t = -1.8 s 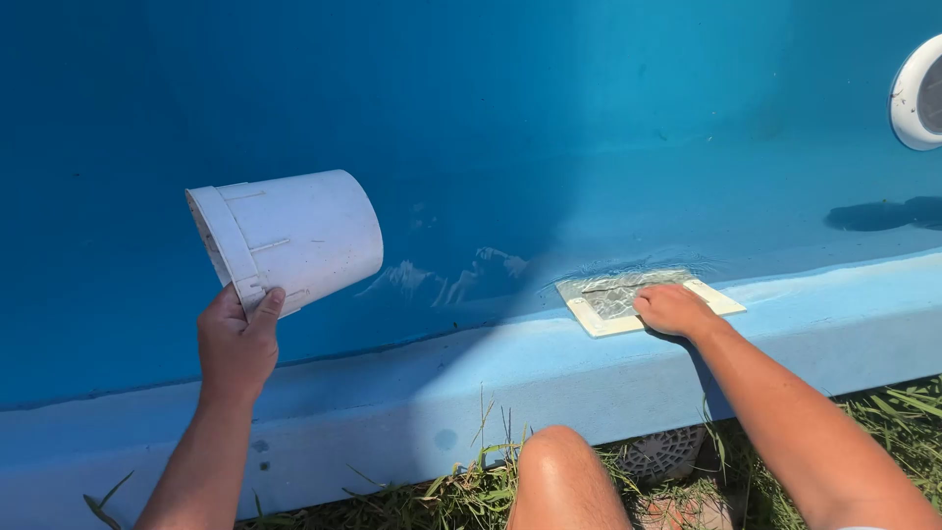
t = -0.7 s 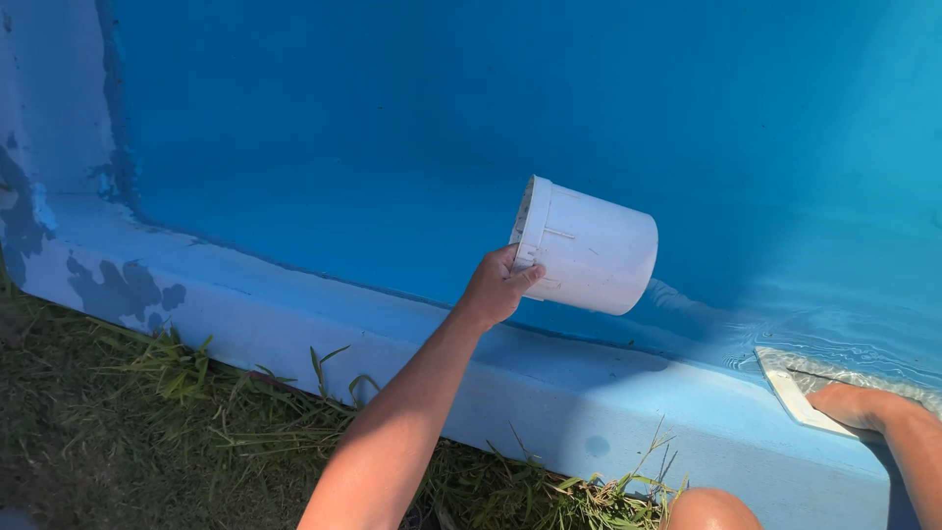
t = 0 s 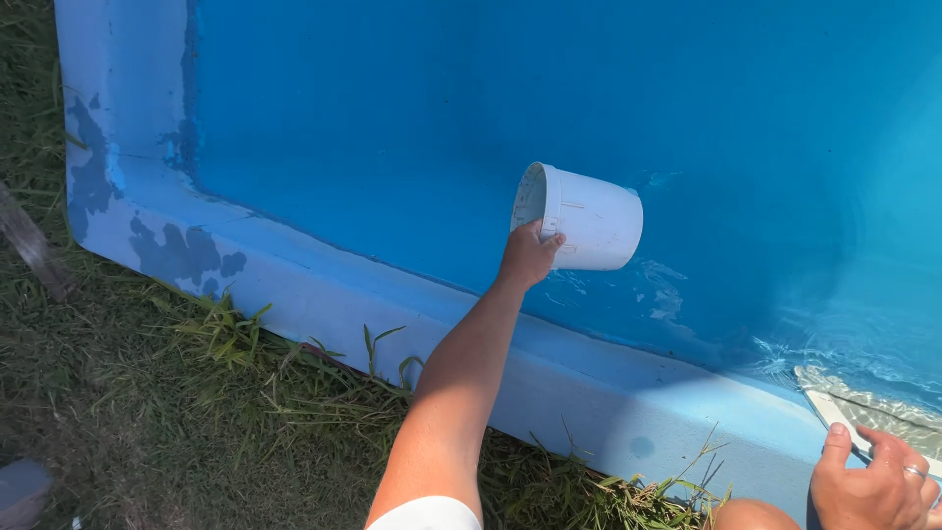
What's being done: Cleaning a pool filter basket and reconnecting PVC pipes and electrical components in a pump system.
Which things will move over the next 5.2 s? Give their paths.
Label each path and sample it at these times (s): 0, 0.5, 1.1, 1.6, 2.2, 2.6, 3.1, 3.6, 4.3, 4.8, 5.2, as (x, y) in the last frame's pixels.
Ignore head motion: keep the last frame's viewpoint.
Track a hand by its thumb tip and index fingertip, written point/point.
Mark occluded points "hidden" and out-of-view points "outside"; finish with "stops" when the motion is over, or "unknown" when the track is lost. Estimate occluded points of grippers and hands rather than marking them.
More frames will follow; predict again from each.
white plastic bucket: (578, 218) (482, 210) (184, 306) outside outside outside outside outside outside outside outside
left hand: (562, 235)/(558, 222) (500, 231)/(491, 222) (205, 420)/(227, 409) outside outside outside outside outside outside outside outside
right hand: (841, 431)/(861, 432) (848, 425)/(853, 438) (695, 529)/(756, 475) unknown

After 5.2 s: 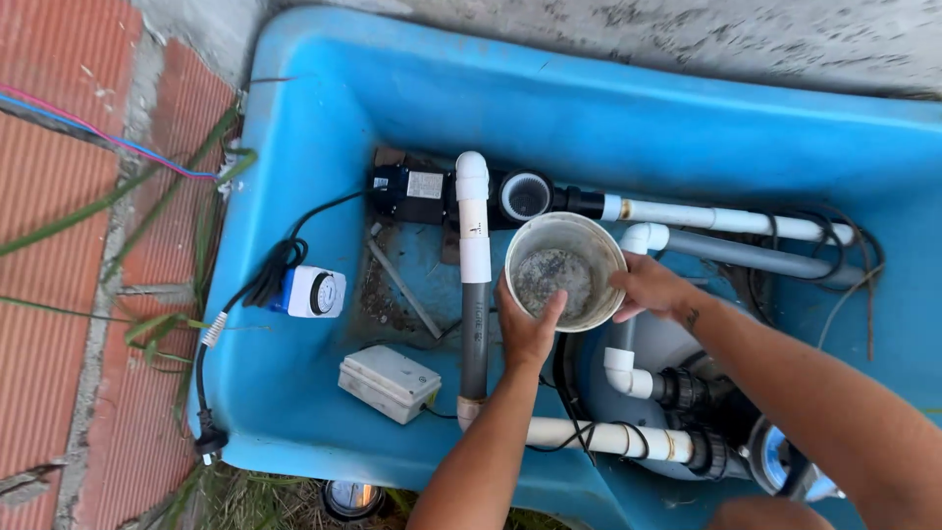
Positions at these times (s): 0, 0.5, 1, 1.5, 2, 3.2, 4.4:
white plastic bucket: (565, 272) (549, 258) (546, 259) (548, 259) stops
left hand: (562, 291)/(507, 268) (547, 250)/(506, 252) (539, 227)/(504, 245) (544, 226)/(508, 246) (544, 224)/(510, 250) (562, 270)/(521, 252) (564, 247)/(520, 236)
right hand: (606, 277)/(599, 259) (589, 255)/(584, 246) (584, 250)/(584, 250) (584, 250)/(587, 252) (591, 249)/(594, 255) (597, 243)/(600, 260) (590, 230)/(594, 252)

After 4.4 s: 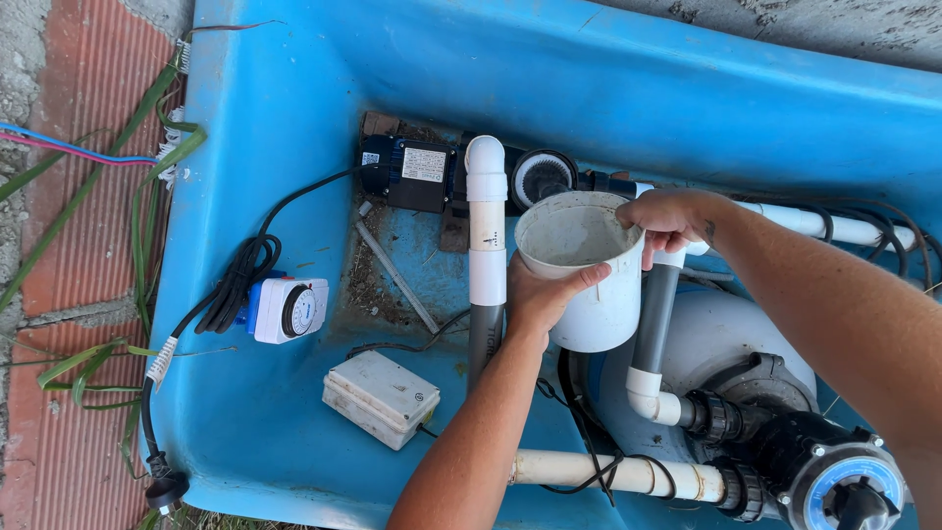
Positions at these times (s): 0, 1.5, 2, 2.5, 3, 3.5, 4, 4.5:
left hand: (606, 266)/(546, 240) (599, 240)/(531, 236) (599, 236)/(529, 231) (595, 230)/(532, 229) (590, 218)/(531, 227) (592, 218)/(530, 226) (581, 205)/(529, 223) (558, 200)/(523, 225)
right hand: (623, 228)/(625, 253) (599, 217)/(626, 254) (591, 201)/(626, 245) (601, 199)/(628, 243) (604, 194)/(625, 242) (612, 184)/(623, 227) (592, 222)/(617, 219) (595, 219)/(622, 216)

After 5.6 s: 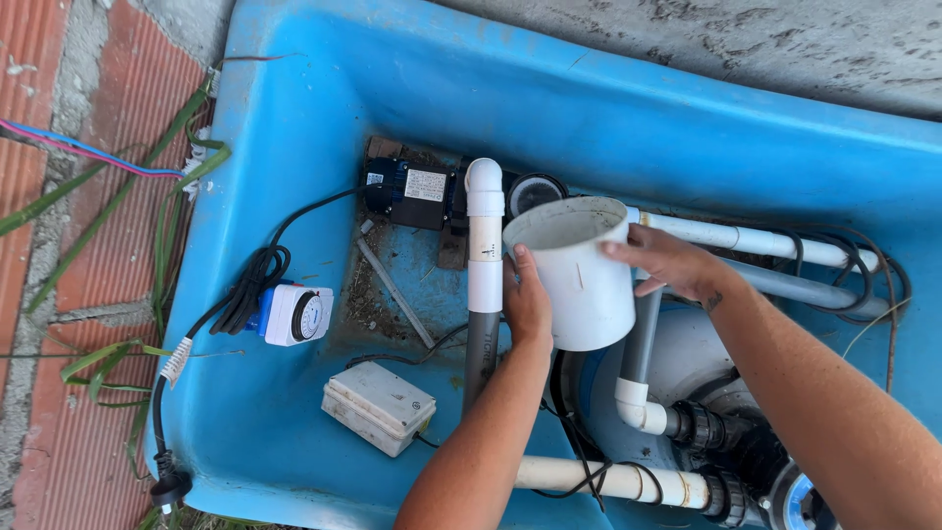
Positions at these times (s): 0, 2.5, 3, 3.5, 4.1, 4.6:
round black pump lid with clear window: hidden (322, 529) (322, 528) (447, 457) (659, 336) (581, 222)
left hand: (519, 239)/(512, 247) outside outside/(284, 511) outside (514, 419)/(515, 396) (550, 236)/(537, 241)

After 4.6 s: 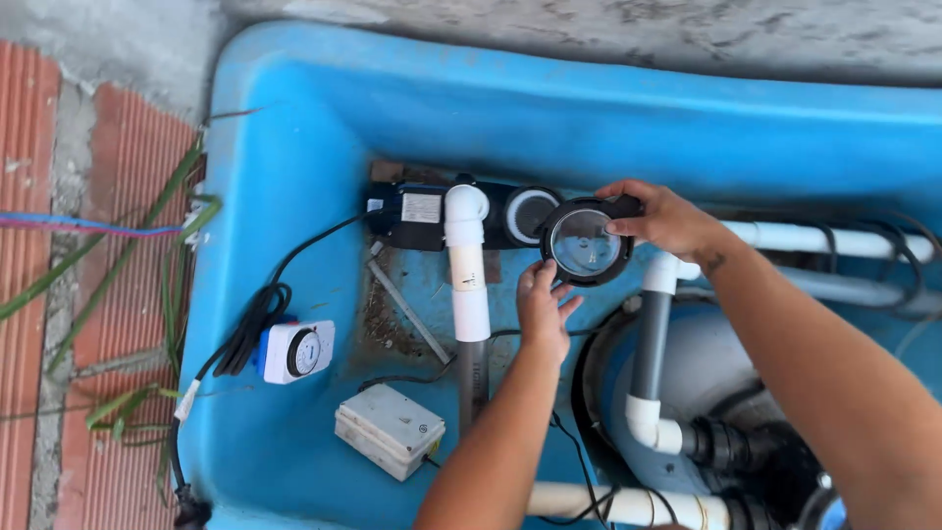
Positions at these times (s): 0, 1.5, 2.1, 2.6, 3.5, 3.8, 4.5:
round black pump lid with clear window: (586, 243) (543, 229) (538, 224) stops
left hand: (552, 260)/(544, 263) (519, 229)/(509, 235) (517, 224)/(498, 235) (521, 238)/(509, 248) (547, 236)/(507, 251) (543, 238)/(506, 240) (519, 244)/(509, 260)
right hand: (603, 227)/(598, 196) (556, 213)/(550, 190) (552, 204)/(548, 184) (541, 194)/(530, 180) (523, 202)/(495, 172) (552, 186)/(546, 176) (548, 205)/(542, 175)

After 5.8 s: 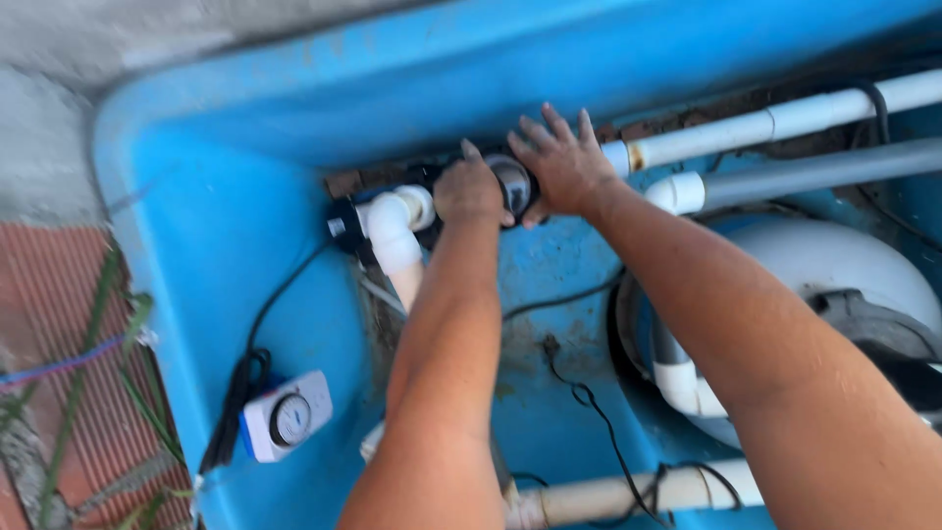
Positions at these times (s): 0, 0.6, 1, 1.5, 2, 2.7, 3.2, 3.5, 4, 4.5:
left hand: (504, 209)/(465, 143) (505, 209)/(467, 130) (505, 181)/(469, 136) (551, 141)/(491, 138) (553, 170)/(505, 144) (553, 195)/(502, 138) (558, 192)/(507, 138) (555, 197)/(511, 145) (544, 263)/(522, 221) (235, 505)/(179, 469)
right hand: (527, 227)/(510, 139) (514, 226)/(538, 222) (514, 223)/(540, 222) (509, 228)/(535, 233) (499, 229)/(520, 239) (505, 229)/(520, 237) (497, 230)/(519, 244) (497, 229)/(517, 243) (495, 236)/(517, 257) (481, 336)/(505, 292)

